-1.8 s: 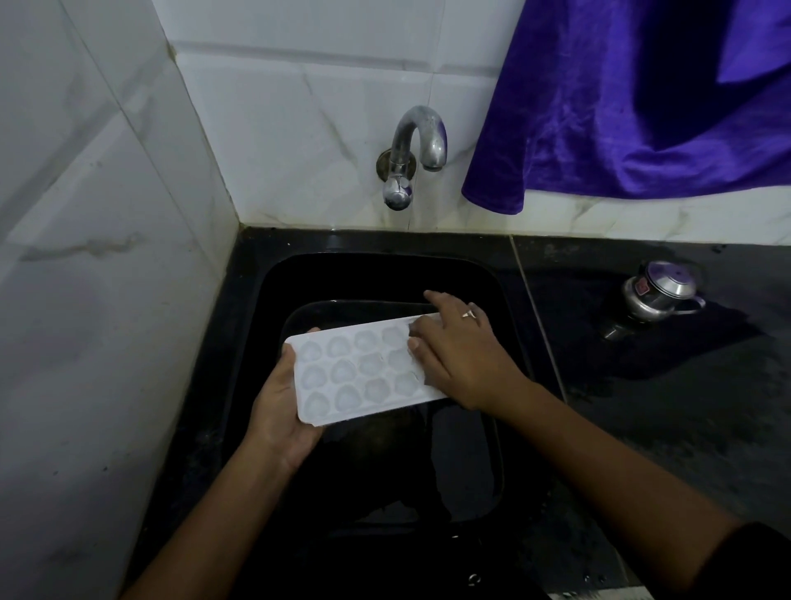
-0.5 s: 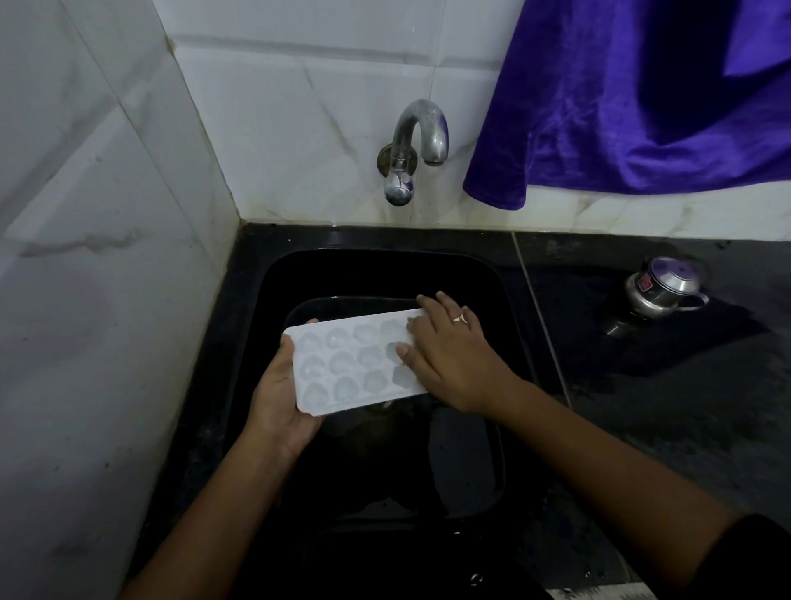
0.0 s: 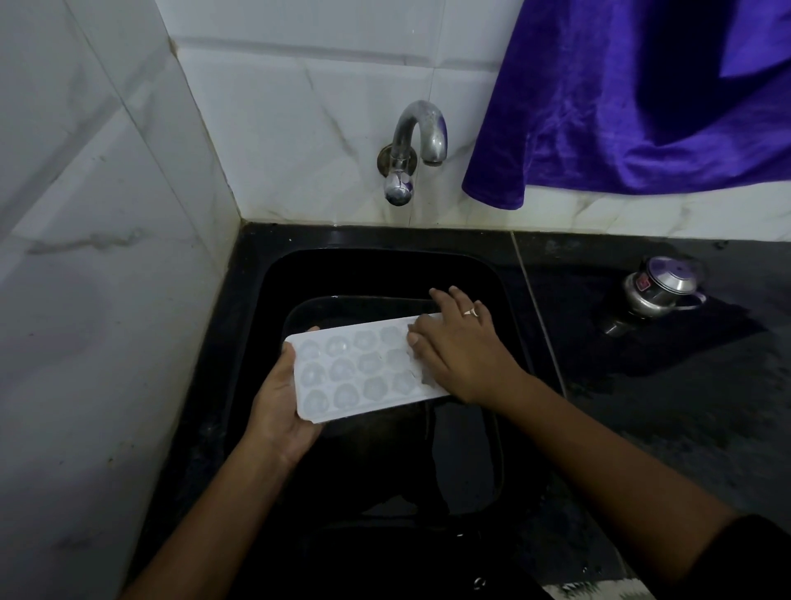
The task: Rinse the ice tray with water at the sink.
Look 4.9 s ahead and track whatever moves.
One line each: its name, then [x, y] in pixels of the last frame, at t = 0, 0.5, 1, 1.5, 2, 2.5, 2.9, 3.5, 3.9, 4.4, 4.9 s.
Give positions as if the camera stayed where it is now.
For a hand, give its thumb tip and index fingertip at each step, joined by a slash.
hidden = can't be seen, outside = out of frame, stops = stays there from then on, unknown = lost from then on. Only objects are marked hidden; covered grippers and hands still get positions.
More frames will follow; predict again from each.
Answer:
white plastic ice tray: [381, 365] [385, 366] [406, 359] [402, 371] [359, 375] [344, 381] [338, 361] [355, 358] [348, 360] [350, 358] [365, 363]
left hand: [299, 338]/[332, 329] [304, 339]/[335, 330] [312, 343]/[345, 332] [313, 365]/[354, 351] [263, 358]/[306, 349] [246, 356]/[283, 344] [248, 343]/[285, 332] [272, 333]/[301, 335] [266, 333]/[300, 329] [266, 330]/[300, 327] [274, 332]/[307, 330]
right hand: [414, 335]/[415, 331] [423, 339]/[422, 332] [432, 331]/[431, 326] [417, 349]/[403, 337] [367, 363]/[362, 345] [330, 361]/[347, 349] [338, 354]/[347, 337] [352, 348]/[362, 336] [355, 338]/[364, 332] [349, 350]/[360, 335] [354, 341]/[370, 335]

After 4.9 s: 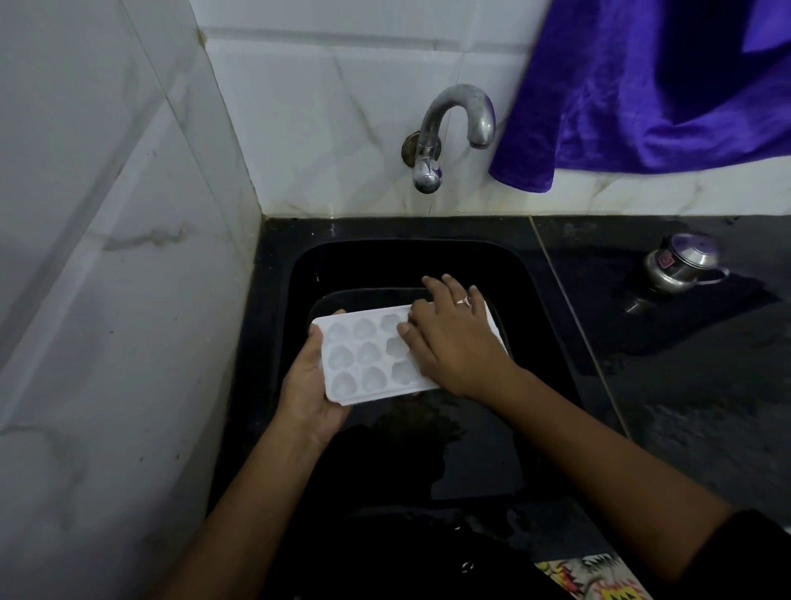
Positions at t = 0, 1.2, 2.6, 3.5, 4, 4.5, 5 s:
white plastic ice tray: [408, 350] [420, 357] [415, 351] [421, 356] [410, 345] [426, 361] [424, 359]
left hand: [319, 324]/[347, 320] [325, 329]/[355, 320] [323, 328]/[355, 318] [329, 330]/[365, 321] [317, 324]/[353, 314] [331, 329]/[375, 322] [332, 330]/[376, 324]
right hand: [405, 328]/[412, 322] [392, 344]/[395, 335] [390, 336]/[395, 329] [397, 335]/[402, 330] [379, 349]/[384, 329] [381, 347]/[380, 338] [381, 349]/[382, 340]

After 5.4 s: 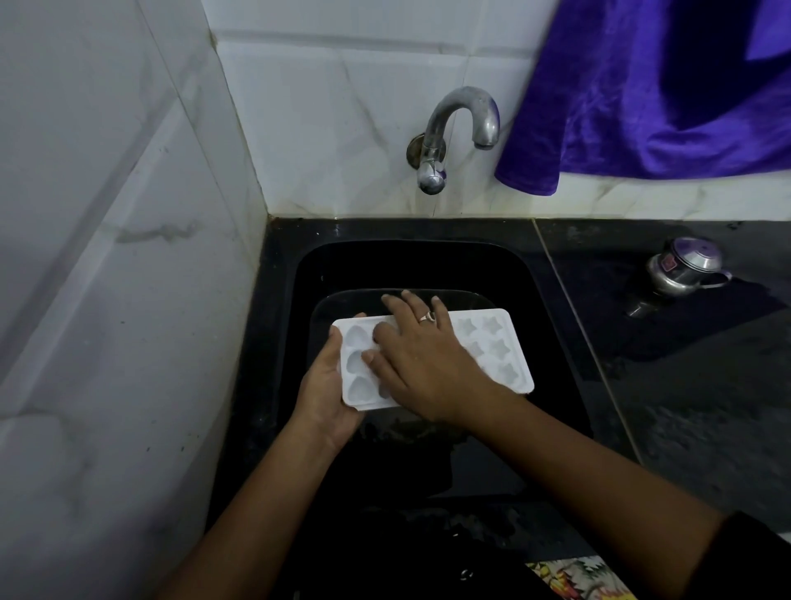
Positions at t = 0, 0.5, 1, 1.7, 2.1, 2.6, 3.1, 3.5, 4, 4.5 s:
right hand: [371, 349]/[381, 341] [384, 349]/[382, 338] [379, 347]/[378, 339] [375, 350]/[379, 343] [358, 359]/[360, 346] [359, 358]/[366, 349] [358, 361]/[366, 353] [362, 355]/[361, 345] [361, 351]/[367, 345] [358, 359]/[361, 351]

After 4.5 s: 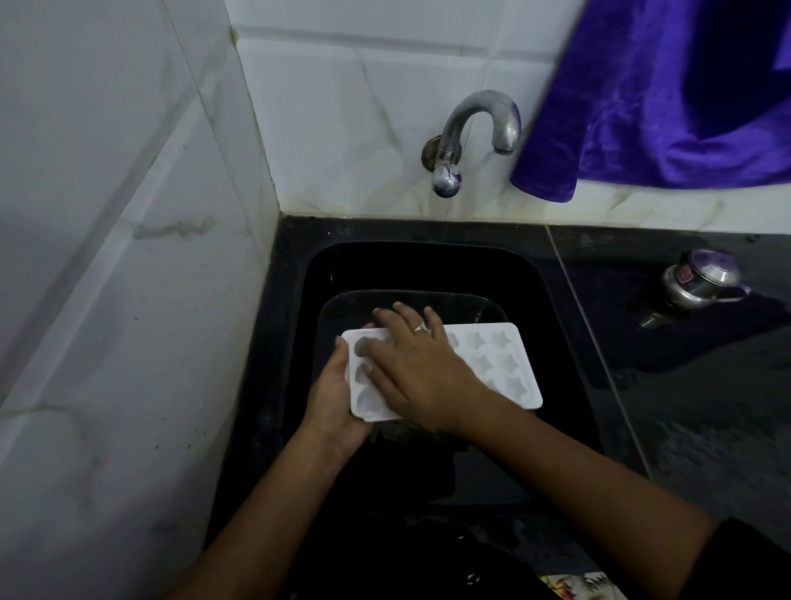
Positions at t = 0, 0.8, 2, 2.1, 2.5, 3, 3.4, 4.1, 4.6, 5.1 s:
white plastic ice tray: [440, 370] [435, 367] [427, 361] [426, 360] [422, 360] [425, 361] [433, 366] [425, 362] [423, 359] [416, 356]
left hand: [345, 336]/[390, 335] [334, 337]/[380, 337] [329, 332]/[376, 333] [325, 331]/[370, 329] [328, 332]/[374, 333] [330, 334]/[374, 335] [333, 334]/[378, 337] [333, 334]/[378, 336] [327, 334]/[372, 337] [324, 332]/[361, 323]
right hand: [367, 362]/[370, 354] [370, 353]/[362, 343] [360, 375]/[354, 368] [359, 381]/[352, 368] [357, 381]/[357, 370] [355, 387]/[355, 373] [361, 379]/[361, 373] [359, 384]/[358, 373] [353, 390]/[355, 377] [387, 377]/[379, 361]

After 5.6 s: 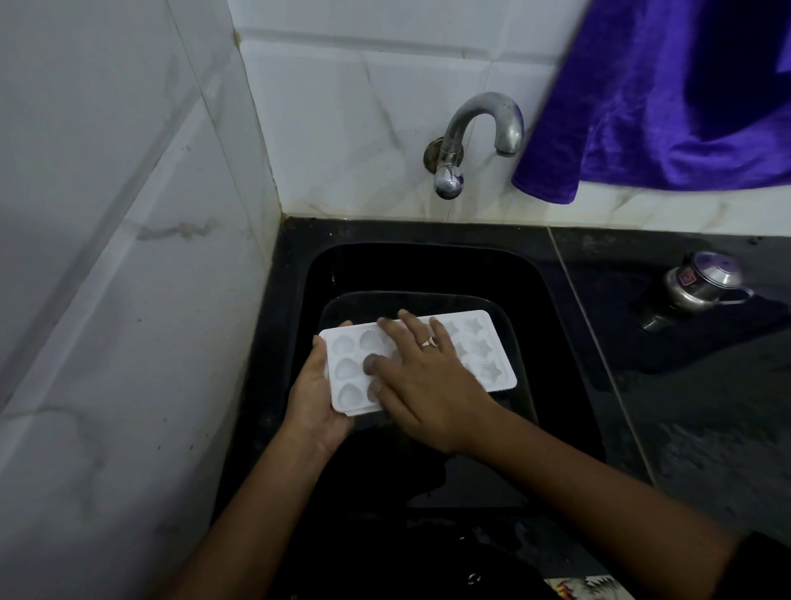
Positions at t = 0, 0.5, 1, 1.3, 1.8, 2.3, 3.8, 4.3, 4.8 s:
white plastic ice tray: [417, 361] [411, 355] [418, 361] [420, 362] [412, 361] [418, 361] [415, 354] [397, 353] [408, 354]
right hand: [377, 381]/[375, 368] [383, 375]/[378, 364] [377, 377]/[379, 370] [380, 376]/[381, 372] [384, 380]/[377, 363] [380, 384]/[378, 368] [397, 358]/[399, 353] [395, 369]/[392, 352] [385, 370]/[391, 357]

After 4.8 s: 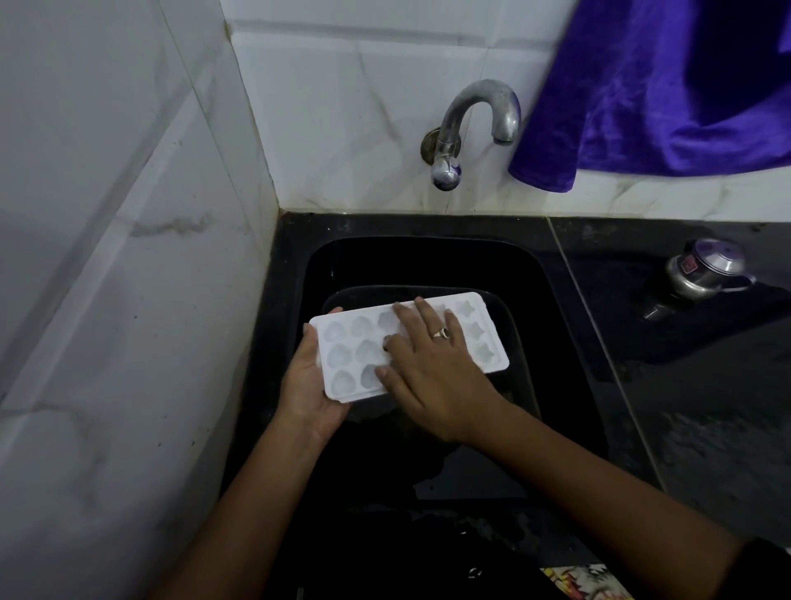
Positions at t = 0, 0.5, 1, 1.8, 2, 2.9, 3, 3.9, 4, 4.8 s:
white plastic ice tray: [408, 346] [412, 347] [394, 346] [384, 329] [390, 325] [415, 320] [409, 323] [431, 333] [434, 333] [423, 342]
left hand: [312, 322]/[346, 312] [318, 326]/[354, 316] [302, 325]/[336, 313] [298, 308]/[332, 299] [299, 308]/[333, 294] [327, 302]/[359, 289] [327, 302]/[359, 290] [346, 316]/[378, 303] [348, 318]/[380, 306] [332, 325]/[365, 311]
right hand: [384, 363]/[390, 350] [394, 352]/[400, 344] [381, 376]/[383, 350] [406, 329]/[402, 315] [398, 338]/[403, 322] [422, 331]/[423, 316] [431, 330]/[423, 312] [452, 341]/[442, 325] [451, 333]/[446, 326] [462, 344]/[453, 326]

